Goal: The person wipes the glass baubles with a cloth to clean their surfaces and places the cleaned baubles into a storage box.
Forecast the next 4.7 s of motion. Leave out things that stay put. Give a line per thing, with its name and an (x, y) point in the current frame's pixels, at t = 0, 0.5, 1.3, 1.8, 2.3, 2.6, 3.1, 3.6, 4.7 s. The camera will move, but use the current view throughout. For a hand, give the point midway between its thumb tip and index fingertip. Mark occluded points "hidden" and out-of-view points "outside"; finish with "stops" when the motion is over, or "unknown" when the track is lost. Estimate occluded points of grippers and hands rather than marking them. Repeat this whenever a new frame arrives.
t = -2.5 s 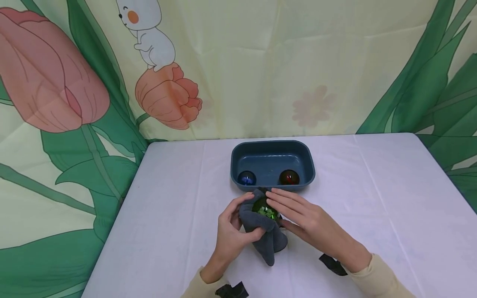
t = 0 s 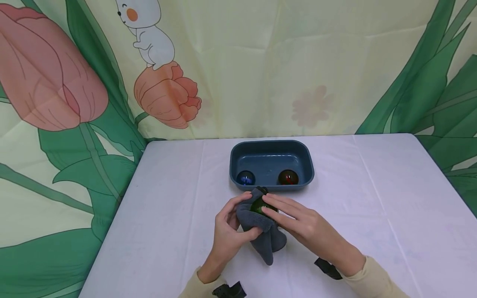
green glass bauble: (264, 210) (264, 211) (265, 210) (263, 211) (263, 210) (263, 209) (264, 207) (266, 204) (271, 169)
dark gray cloth: (260, 228) (261, 227) (261, 226) (259, 226) (260, 225) (260, 225) (261, 224) (262, 222) (264, 204)
left hand: (257, 212) (259, 213) (260, 214) (258, 214) (258, 214) (259, 213) (259, 210) (260, 209) (259, 198)
right hand: (273, 219) (275, 213) (273, 212) (271, 216) (272, 215) (273, 211) (272, 214) (276, 207) (274, 170)

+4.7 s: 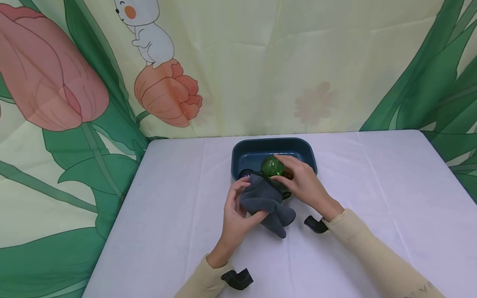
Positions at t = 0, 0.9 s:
dark gray cloth: (265, 204) (263, 214)
left hand: (260, 197) (251, 207)

